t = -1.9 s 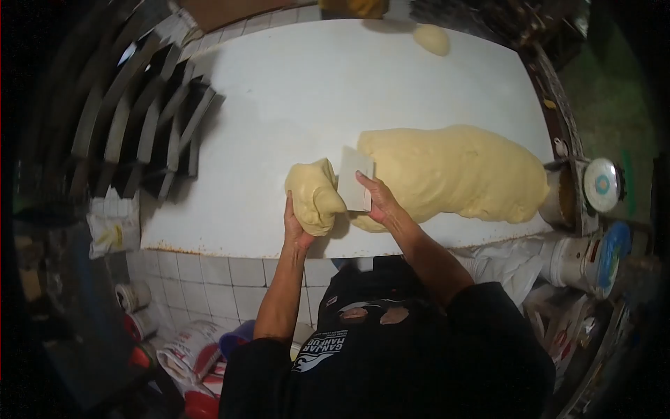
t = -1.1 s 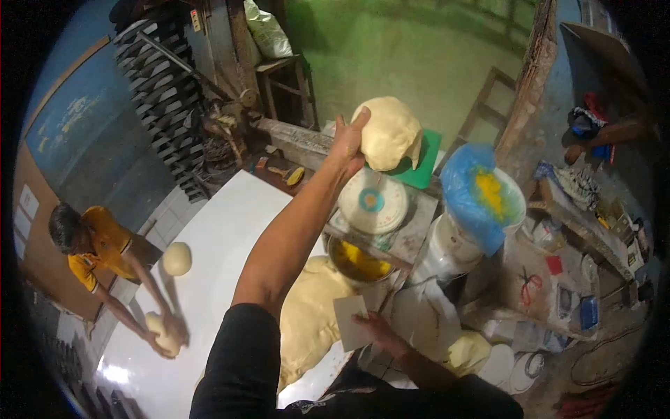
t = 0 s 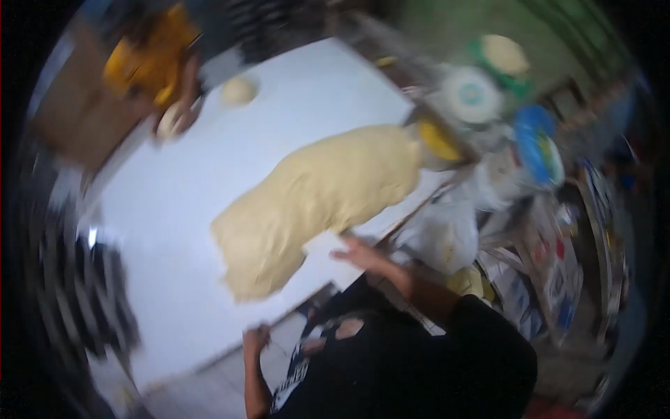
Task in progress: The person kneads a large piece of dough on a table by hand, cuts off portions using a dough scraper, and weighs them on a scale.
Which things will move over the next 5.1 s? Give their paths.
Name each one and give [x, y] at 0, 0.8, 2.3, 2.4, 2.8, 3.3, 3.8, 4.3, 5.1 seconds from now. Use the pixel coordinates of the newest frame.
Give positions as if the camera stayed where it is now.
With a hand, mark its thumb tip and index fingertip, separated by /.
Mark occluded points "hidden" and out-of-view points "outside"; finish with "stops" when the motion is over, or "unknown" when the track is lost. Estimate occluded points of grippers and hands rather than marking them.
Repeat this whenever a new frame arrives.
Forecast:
white dough scraper: [328, 255] [228, 297] [396, 181] [392, 184] [337, 212] [419, 172] [529, 85] [390, 40] [212, 264]
large mass of dough: [314, 199] [257, 242] [397, 142] [397, 142] [339, 180] [343, 176] [330, 210] [330, 210] [313, 188]
dough portion: [504, 54] [504, 54] [504, 54] [504, 54] [504, 54] [504, 54] [504, 54] [341, 58] [125, 233]
left hand: [269, 325]/[268, 333] [238, 300]/[229, 296] [476, 75]/[481, 57] [432, 94]/[437, 74] [303, 248]/[297, 224] [315, 224]/[318, 203] [476, 24]/[474, 31] [295, 65]/[332, 49] [229, 275]/[233, 276]
right hand: [329, 252]/[332, 240] [233, 300]/[237, 295] [400, 178]/[397, 178] [394, 180]/[391, 180] [339, 219]/[337, 208] [422, 174]/[420, 164] [530, 79]/[528, 82] [396, 36]/[380, 34] [218, 263]/[218, 259]

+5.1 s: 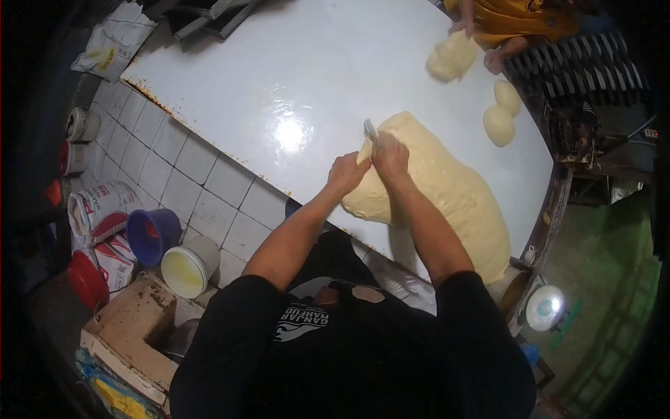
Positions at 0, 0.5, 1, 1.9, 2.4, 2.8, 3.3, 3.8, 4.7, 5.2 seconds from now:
white dough scraper: [371, 133] [378, 168] [379, 196] [491, 273] [502, 293] [493, 289] [457, 257] [504, 277] [491, 297] [495, 291]
large mass of dough: [440, 194] [447, 200] [440, 209] [440, 209] [440, 209] [440, 209] [458, 218] [543, 289] [543, 289] [489, 245]
dough portion: hidden [348, 195] [356, 200] [588, 306] [576, 331] stops
left hand: [370, 161]/[362, 161] [338, 182]/[336, 185] [363, 208]/[364, 161] [601, 296]/[596, 291] [579, 331]/[588, 311] [524, 263]/[533, 255] [408, 219]/[423, 203] [502, 259]/[500, 257] [525, 238]/[534, 235] [479, 223]/[481, 221]
right hand: [375, 141]/[380, 140] [375, 181]/[383, 182] [374, 208]/[382, 207] [501, 272]/[492, 265] [508, 293]/[503, 287] [501, 291]/[491, 283] [463, 259]/[457, 252] [511, 279]/[505, 268] [496, 298]/[492, 291] [501, 293]/[496, 283]

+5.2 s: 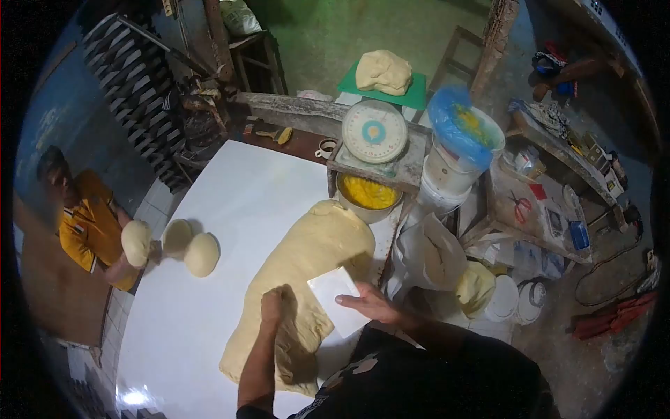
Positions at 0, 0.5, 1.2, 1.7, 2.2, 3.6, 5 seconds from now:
white dough scraper: [339, 301] [394, 197] [372, 228] [361, 234] [423, 75] [229, 359] [249, 386]
large mass of dough: [301, 288] [318, 243] [318, 243] [318, 243] [318, 243] [296, 309] [313, 285]
left hand: [286, 297]/[285, 291] [361, 65]/[360, 60] [298, 243]/[286, 228] [305, 263]/[296, 248] [335, 56]/[342, 67] [242, 375]/[236, 374] outside/[243, 415]
right hand: [337, 301]/[333, 291] [396, 188]/[390, 193] [373, 222]/[369, 223] [359, 231]/[357, 229] [420, 71]/[422, 71] [236, 364]/[237, 356] [253, 388]/[249, 380]

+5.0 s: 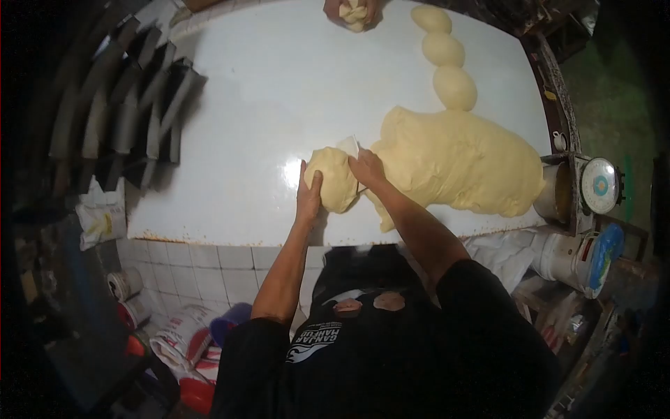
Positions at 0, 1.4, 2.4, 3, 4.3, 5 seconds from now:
white dough scraper: [351, 153] [540, 222] [526, 211] [634, 220] [368, 149] [405, 164]
large mass of dough: [455, 162] [455, 162] [455, 162] [455, 162] [457, 154] [468, 170]
dough portion: [332, 178] [359, 14] stops
left hand: [318, 171]/[307, 163] [612, 145]/[617, 127] [458, 193]/[455, 194] [649, 162]/[635, 160] [378, 176]/[374, 179] [342, 223]/[330, 215]
right hand: [353, 158]/[357, 149] [546, 218]/[539, 212] [531, 209]/[524, 202] [638, 218]/[638, 217] [375, 153]/[380, 149] [402, 160]/[404, 156]

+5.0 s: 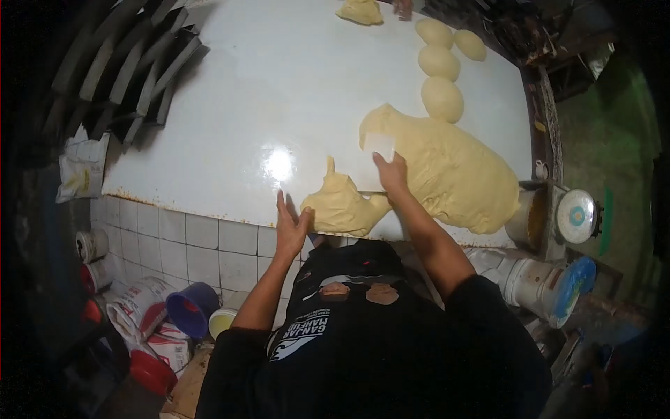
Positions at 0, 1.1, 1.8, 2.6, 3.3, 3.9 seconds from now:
white dough scraper: [378, 159] [387, 187] [498, 248] [463, 248] [621, 254] [615, 202]
dough portion: [340, 205] [349, 178] [625, 227] stops
left hand: [305, 205]/[297, 197] [334, 148]/[356, 155] [631, 203]/[626, 214] [459, 185]/[470, 161] [597, 214]/[609, 201] [614, 220]/[618, 219]
right hand: [375, 154]/[378, 152] [394, 173]/[384, 173] [506, 247]/[496, 245] [469, 243]/[465, 239] [624, 256]/[625, 254] [615, 207]/[618, 206]

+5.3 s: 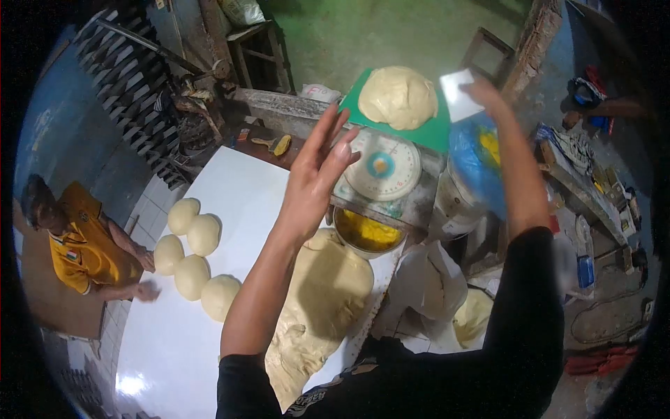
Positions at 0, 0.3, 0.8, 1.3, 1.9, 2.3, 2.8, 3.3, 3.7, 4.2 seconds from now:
white dough scraper: [461, 94] [394, 95] [258, 363] [232, 361] [223, 357] [264, 371] [241, 368] [242, 399] [308, 328] [381, 302]
large mass of dough: [319, 309] [319, 309] [319, 309] [289, 325] stops
dough portion: [398, 97] [356, 103] [147, 329] stops
dough portion: hidden hidden hidden hidden hidden [247, 408] [252, 412] [237, 418] [199, 320] [402, 90]
left hand: [349, 146]/[333, 108] [282, 117]/[321, 110] [176, 409]/outside [232, 391]/[214, 398] [236, 385]/[232, 380] [235, 399]/[215, 390] [232, 415]/[234, 414] outside/[225, 410] [171, 320]/[187, 298] [384, 61]/[354, 62]
right hand: [459, 86]/[462, 88] [382, 87]/[375, 84] [251, 362]/[246, 354] [225, 363]/[222, 352] [230, 361]/[231, 354] [253, 371]/[256, 361] [236, 377]/[240, 369] [232, 398]/[235, 396] [303, 321]/[297, 322] [385, 296]/[378, 295]

